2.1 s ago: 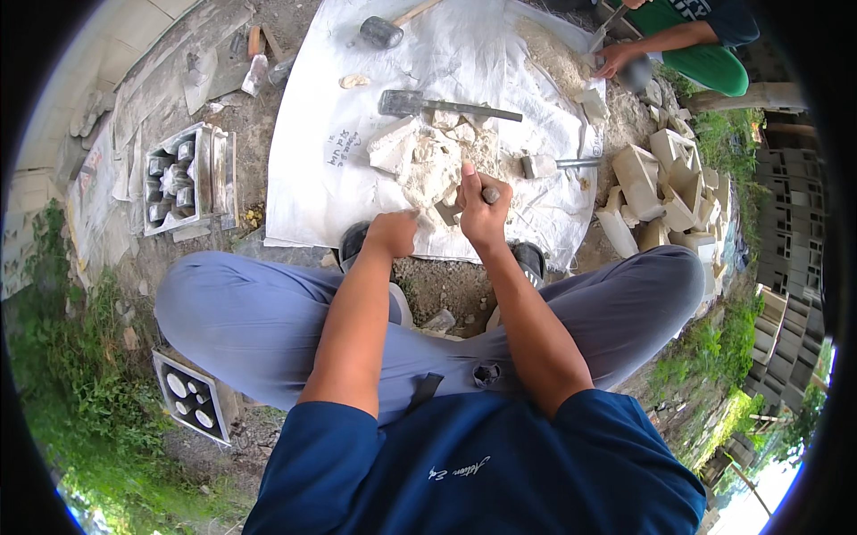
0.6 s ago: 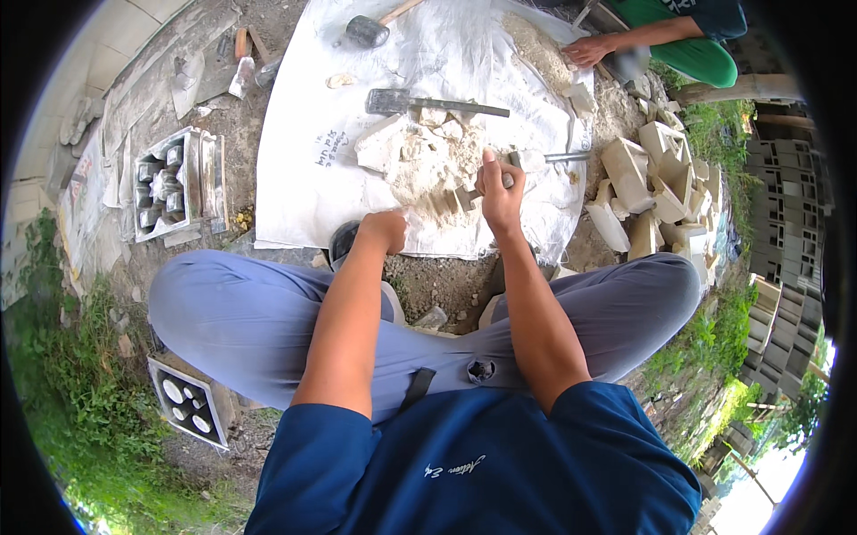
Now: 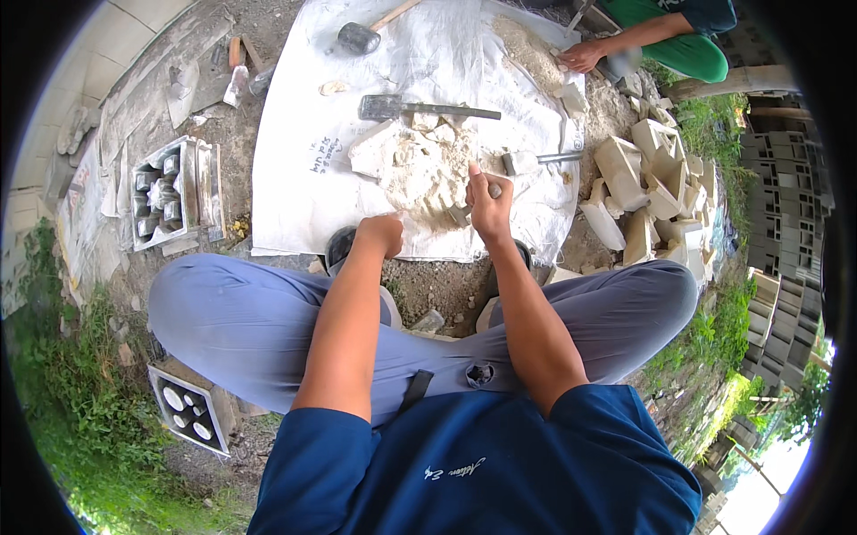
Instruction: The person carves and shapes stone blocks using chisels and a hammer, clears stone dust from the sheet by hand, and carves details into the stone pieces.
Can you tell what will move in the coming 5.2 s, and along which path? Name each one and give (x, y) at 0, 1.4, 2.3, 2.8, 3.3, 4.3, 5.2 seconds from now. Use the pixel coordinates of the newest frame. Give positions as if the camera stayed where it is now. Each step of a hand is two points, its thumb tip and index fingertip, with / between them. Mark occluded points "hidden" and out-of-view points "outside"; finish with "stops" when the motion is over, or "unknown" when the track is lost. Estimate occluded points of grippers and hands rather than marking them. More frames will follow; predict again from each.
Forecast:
flat wide-bladed chisel with thin dark handle: (473, 206) (529, 164) (512, 155) (479, 169) (472, 172) (459, 172) (480, 177)
left hand: (398, 240)/(396, 228) (405, 254)/(399, 226) (401, 255)/(395, 229) (401, 257)/(399, 230) (404, 255)/(401, 227) (401, 249)/(402, 225) (395, 248)/(397, 229)
right hand: (474, 164)/(479, 201) (546, 132)/(536, 159) (530, 120)/(522, 157) (491, 130)/(487, 164) (478, 132)/(478, 166) (458, 133)/(462, 167) (490, 136)/(486, 169)

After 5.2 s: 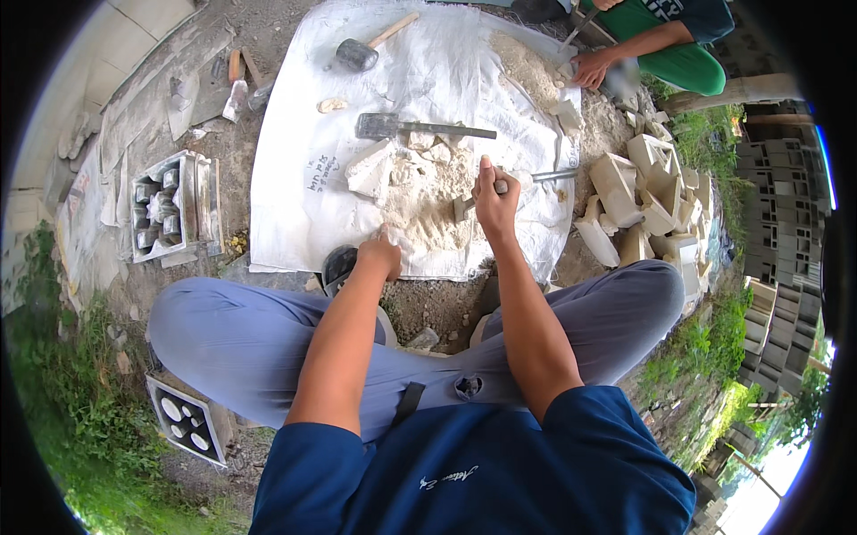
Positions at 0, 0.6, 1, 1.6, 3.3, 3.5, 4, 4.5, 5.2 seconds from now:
flat wide-bladed chisel with thin dark handle: (477, 201) (462, 183) (480, 160) (491, 165) (476, 181) (490, 167) (483, 168) (479, 179) (461, 167)
right hand: (488, 160)/(483, 193) (461, 143)/(467, 176) (467, 123)/(475, 158) (494, 122)/(492, 156) (472, 143)/(475, 172) (484, 128)/(481, 160) (478, 130)/(476, 161) (481, 139)/(481, 168) (447, 150)/(455, 173)

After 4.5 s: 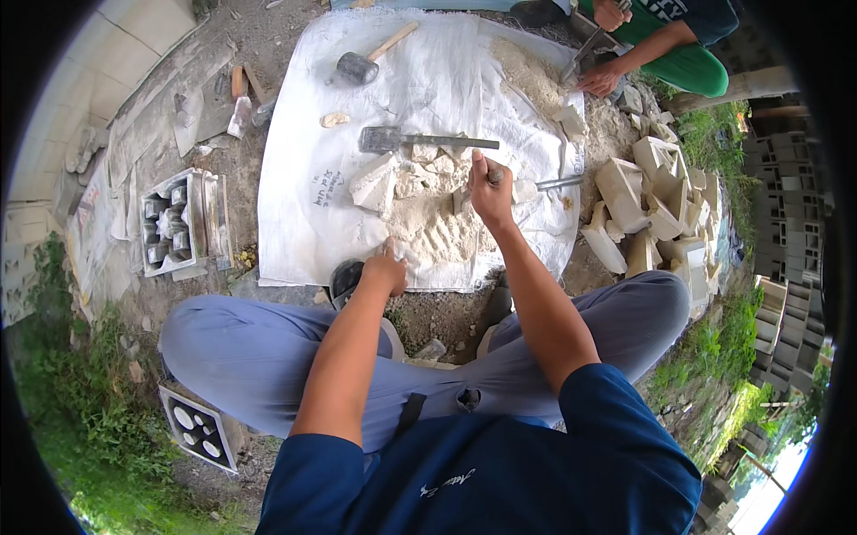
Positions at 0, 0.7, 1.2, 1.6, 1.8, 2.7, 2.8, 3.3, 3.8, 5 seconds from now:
flat wide-bladed chisel with thin dark handle: (473, 191) (455, 179) (538, 205) (551, 224) stops
block-headed metal tool with pipe handle: (542, 186) (542, 186) (542, 186) (542, 186) (542, 186) (543, 189) (542, 181) (509, 178) (500, 192) (475, 180)
left hand: (406, 282)/(403, 258) (402, 281)/(401, 257) (412, 251)/(406, 243) (432, 246)/(433, 234) (431, 244)/(435, 228) (415, 232)/(419, 212) (417, 229)/(421, 209) (420, 228)/(421, 209) (413, 240)/(409, 221) (427, 214)/(423, 200)
right hand: (475, 149)/(477, 178) (442, 162)/(452, 184) (616, 176)/(592, 197) (605, 204)/(598, 204) (582, 211)/(588, 210) (547, 177)/(549, 184) (552, 165)/(552, 169) (506, 141)/(515, 167) (520, 150)/(514, 183) (488, 153)/(488, 192)

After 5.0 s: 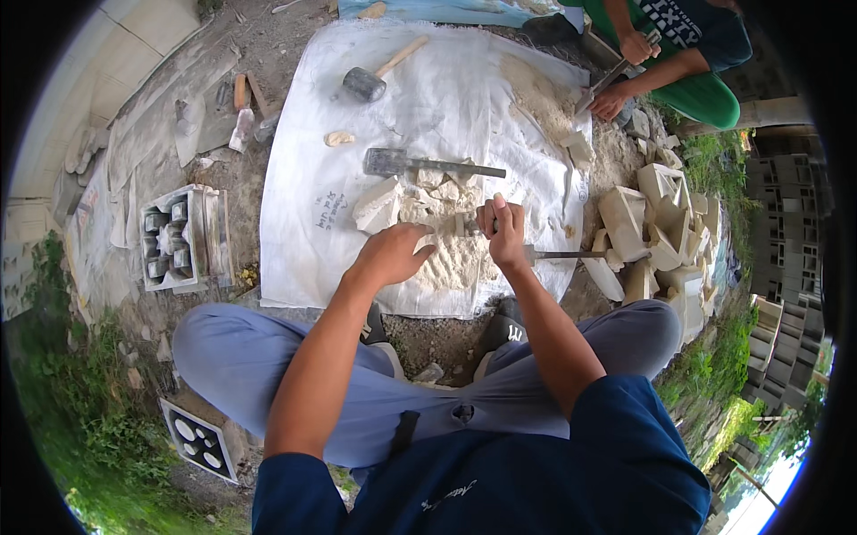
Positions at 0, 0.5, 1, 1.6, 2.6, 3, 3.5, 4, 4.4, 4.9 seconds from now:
block-headed metal tool with pipe handle: (482, 223) (476, 218) (476, 223) (479, 217) (466, 219) (462, 222) (457, 220) (456, 227) (448, 235) (438, 236)
left hand: (431, 248)/(427, 232) (427, 252)/(423, 235) (428, 253)/(424, 237) (427, 257)/(422, 239) (417, 269)/(410, 253) (414, 271)/(407, 254) unknown
right hand: (495, 192)/(492, 229) (470, 188)/(484, 217) (469, 195)/(486, 224) (480, 183)/(485, 214) (455, 190)/(467, 221) (452, 193)/(463, 222) (451, 188)/(463, 216) (444, 197)/(456, 225) (434, 207)/(449, 233) (432, 211)/(447, 238)

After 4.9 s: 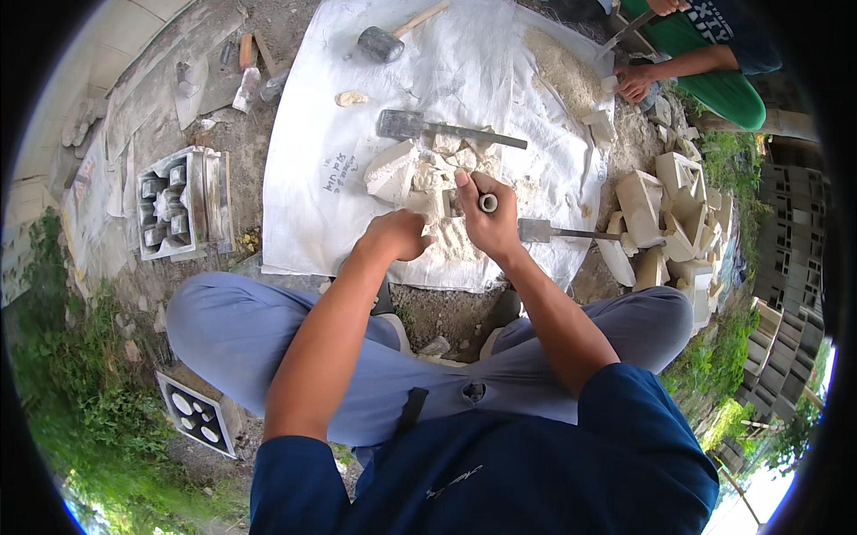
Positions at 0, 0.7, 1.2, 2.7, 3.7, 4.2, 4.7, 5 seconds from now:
block-headed metal tool with pipe handle: (467, 203) (486, 204) (480, 211) (493, 232) (504, 226) (499, 221) (506, 204) (509, 194)
left hand: (433, 240)/(423, 224) (432, 241)/(421, 230) (437, 242)/(427, 229) (399, 269)/(399, 274) stops
right hand: (458, 177)/(472, 207) (482, 178)/(493, 207) (480, 185)/(493, 212) (488, 204)/(502, 235) (507, 192)/(507, 223) (500, 188)/(506, 217) (510, 169)/(515, 202) (509, 158)/(514, 187)

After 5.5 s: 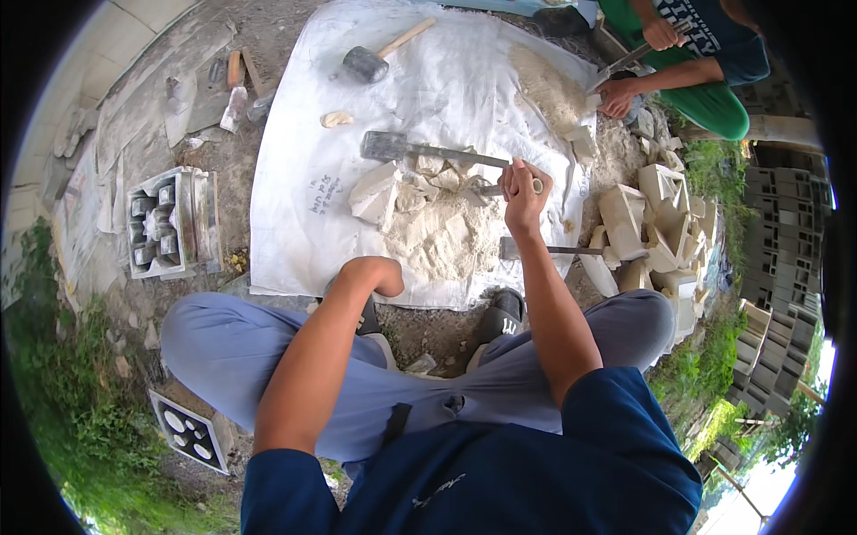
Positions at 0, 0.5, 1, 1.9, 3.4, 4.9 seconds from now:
block-headed metal tool with pipe handle: (505, 189) (482, 191) (480, 187) (464, 182) (460, 189) (464, 192)
left hand: (386, 285)/(386, 287) (390, 280)/(391, 282) (382, 260)/(387, 255) (379, 248)/(383, 243) (382, 249)/(384, 244) (374, 240)/(377, 238)
right hand: (515, 160)/(518, 192) (487, 165)/(489, 187) (475, 165)/(482, 191) (460, 162)/(470, 185) (459, 160)/(465, 189) (457, 166)/(465, 195)

